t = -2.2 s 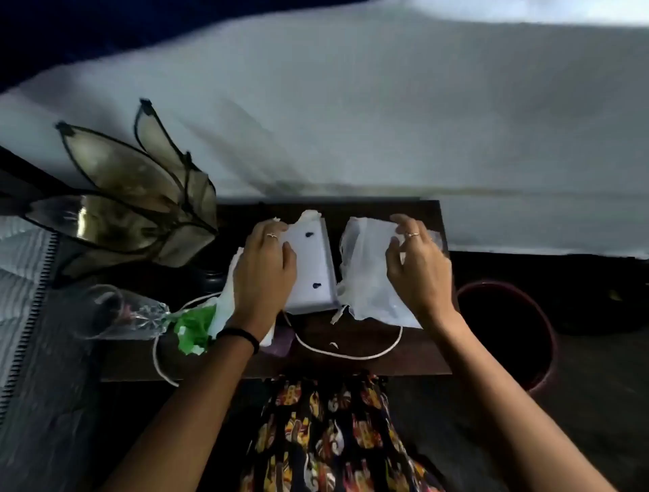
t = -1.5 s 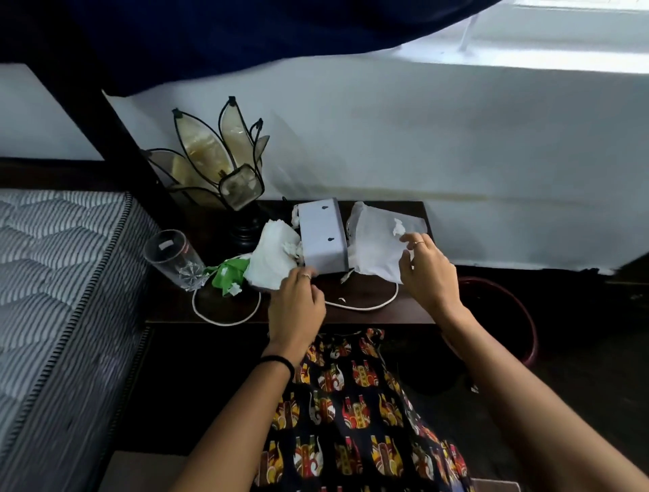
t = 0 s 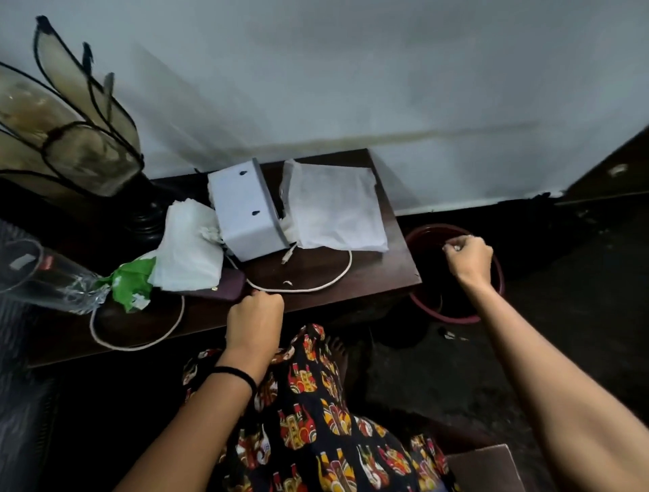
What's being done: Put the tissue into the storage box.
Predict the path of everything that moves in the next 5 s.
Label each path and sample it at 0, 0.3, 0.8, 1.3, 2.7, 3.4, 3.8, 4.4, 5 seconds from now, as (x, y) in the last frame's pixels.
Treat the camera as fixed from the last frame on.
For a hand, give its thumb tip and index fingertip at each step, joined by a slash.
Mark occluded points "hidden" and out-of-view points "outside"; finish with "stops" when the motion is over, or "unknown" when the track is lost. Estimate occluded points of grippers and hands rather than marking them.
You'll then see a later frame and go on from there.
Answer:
white translucent bag: (333, 206) (333, 206) (333, 206) (329, 199) (460, 278) (413, 257) stops
glass ashtray: hidden hidden hidden hidden (306, 191) (306, 191) (304, 192) (333, 178) (329, 171)
left hand: (266, 312)/(268, 313) (271, 309)/(266, 314) (278, 309)/(263, 316) (278, 308)/(262, 315) (278, 314)/(265, 315) (278, 310)/(264, 312) (279, 307)/(265, 307) (282, 308)/(268, 294) (278, 309)/(266, 298)
right hand: (450, 247)/(448, 246) (448, 259)/(451, 258) (416, 222)/(423, 212) (336, 250)/(334, 210) (472, 271)/(470, 271) (376, 186)/(371, 177) (335, 209)/(318, 192) (356, 197)/(346, 190) (262, 215)/(272, 217)

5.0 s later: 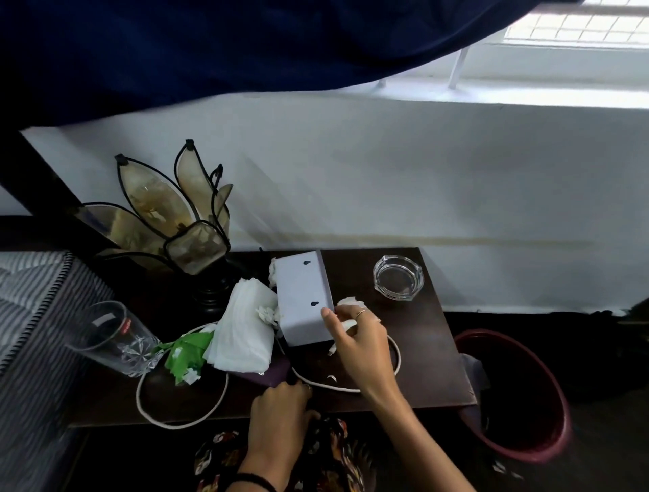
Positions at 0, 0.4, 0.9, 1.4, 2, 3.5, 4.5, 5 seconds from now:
grey storage box: (304, 297) (298, 296) (313, 281) (343, 275) stops
crumpled tissue piece: hidden hidden hidden (300, 261) (300, 261) (358, 288) (495, 400) hidden
left hand: (319, 406)/(308, 390) (320, 406)/(309, 388) (322, 405)/(308, 385) (321, 405)/(308, 390) (321, 407)/(306, 386) (315, 407)/(308, 380) (313, 411)/(302, 386) (299, 410)/(305, 383)
right hand: (324, 308)/(329, 310) (310, 311)/(313, 316) (321, 305)/(326, 302) (344, 301)/(352, 301) (332, 287)/(338, 279) (367, 280)/(352, 286) (509, 348)/(514, 340) (330, 340)/(322, 332)

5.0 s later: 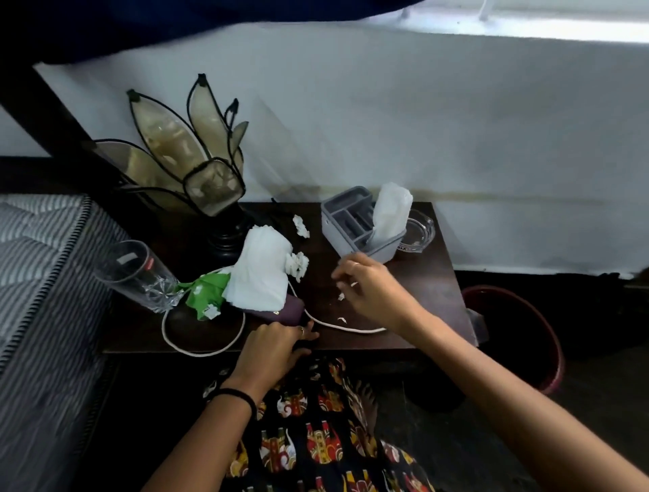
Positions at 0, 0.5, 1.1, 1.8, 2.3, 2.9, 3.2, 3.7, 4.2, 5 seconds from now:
narrow crumpled tissue piece: (301, 226) (291, 221) (353, 265) hidden hidden hidden hidden hidden hidden hidden
crumpled tissue wad: (296, 265) (296, 265) (296, 265) (296, 265) (296, 265) (299, 276) (311, 270) (493, 320) hidden hidden
right hand: (342, 284)/(334, 277) (309, 235)/(291, 218) (371, 281)/(346, 259) (528, 307)/(528, 298) (327, 276)/(306, 258) (312, 277)/(301, 266) (328, 273)/(309, 252) (490, 300)/(492, 305) (542, 311)/(536, 325) (327, 284)/(302, 263)

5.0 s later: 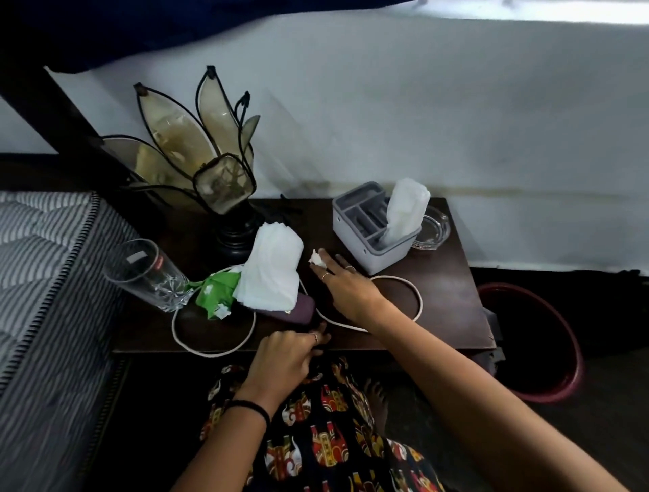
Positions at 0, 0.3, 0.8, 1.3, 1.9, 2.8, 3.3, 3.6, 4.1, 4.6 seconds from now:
stack of white tissues: (270, 268) (270, 268) (270, 268) (270, 268) (270, 268) (271, 252) (349, 248) (372, 286) (396, 294) (387, 287)
small crumpled tissue piece: (316, 259) (329, 285) (519, 308) hidden hidden hidden hidden hidden hidden hidden
left hand: (318, 348)/(330, 325) (315, 343)/(325, 326) (322, 346)/(329, 321) (321, 345)/(327, 319) (296, 345)/(308, 330) (284, 348)/(304, 334) (295, 287)/(301, 284) (334, 275)/(330, 258) (385, 316)/(381, 294) (363, 294)/(364, 262)
right hand: (338, 283)/(312, 261) (337, 281)/(331, 273) (513, 312)/(508, 306) (508, 310)/(519, 295) (286, 308)/(290, 269) (285, 286)/(272, 261) (356, 263)/(350, 242) (390, 282)/(373, 274) (419, 284)/(407, 275) (412, 295)/(399, 270)

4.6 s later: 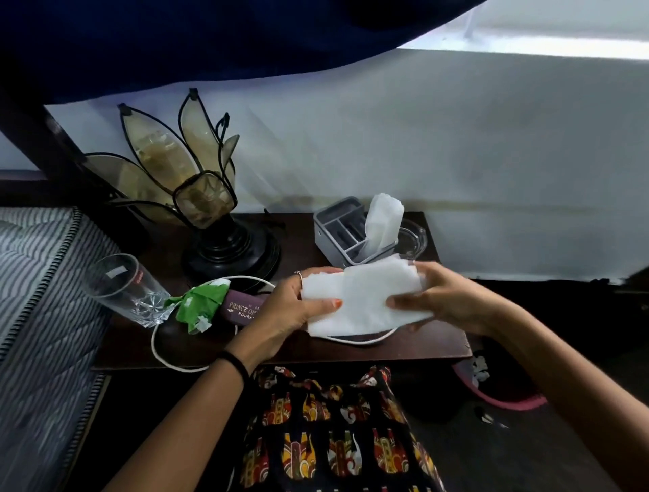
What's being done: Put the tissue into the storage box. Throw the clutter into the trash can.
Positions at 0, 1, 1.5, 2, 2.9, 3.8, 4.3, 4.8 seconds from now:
stack of white tissues: (363, 297) (337, 170) (339, 186) (333, 191) (337, 187) stops
green wrapper: (201, 304) (201, 304) (201, 304) (201, 304) (201, 304) (221, 274) (456, 317) (531, 350)
left hand: (341, 305)/(342, 274) (333, 198)/(320, 195) (331, 218)/(320, 220) (320, 224)/(308, 205) (203, 368)/(179, 342) (196, 367)/(194, 352) (250, 361)/(238, 350) (272, 366)/(250, 358)
right hand: (387, 305)/(374, 281) (346, 145)/(344, 134) (347, 168)/(348, 160) (345, 180)/(341, 159) (237, 320)/(221, 280) (233, 276)/(226, 266) (452, 323)/(453, 305) (531, 342)/(527, 336)

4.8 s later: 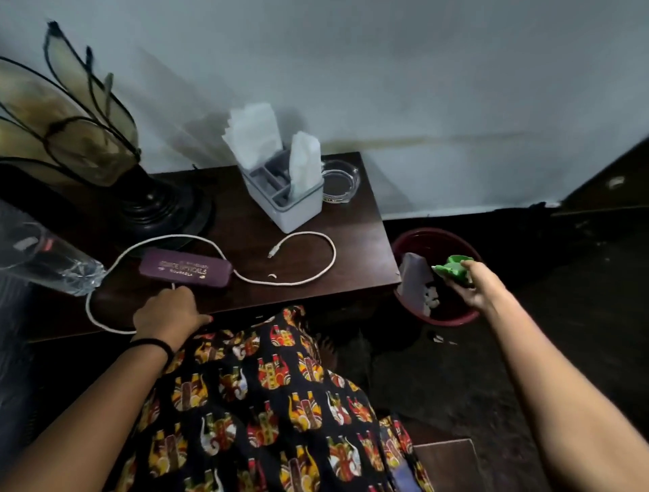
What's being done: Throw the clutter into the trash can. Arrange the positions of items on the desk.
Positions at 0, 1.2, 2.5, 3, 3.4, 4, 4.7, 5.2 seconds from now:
grey storage box: (283, 190) (283, 190) (272, 190) (275, 173) (274, 173) (279, 175) stops
green wrapper: (455, 270) (402, 303) (402, 303) (402, 303) (402, 303) (402, 303) (402, 303) hidden
left hand: (211, 315)/(188, 311) (190, 309)/(175, 300) (198, 307)/(175, 299) (198, 306)/(175, 299) (199, 307)/(176, 298) (200, 309)/(178, 295) (190, 312)/(171, 302) (151, 328)/(159, 298)
right hand: (458, 263)/(453, 258) (207, 287)/(202, 248) (291, 211)/(270, 200) (276, 197)/(258, 180) (275, 200)/(269, 181) (334, 198)/(339, 198) (255, 230)/(255, 218) (22, 284)/(20, 214)

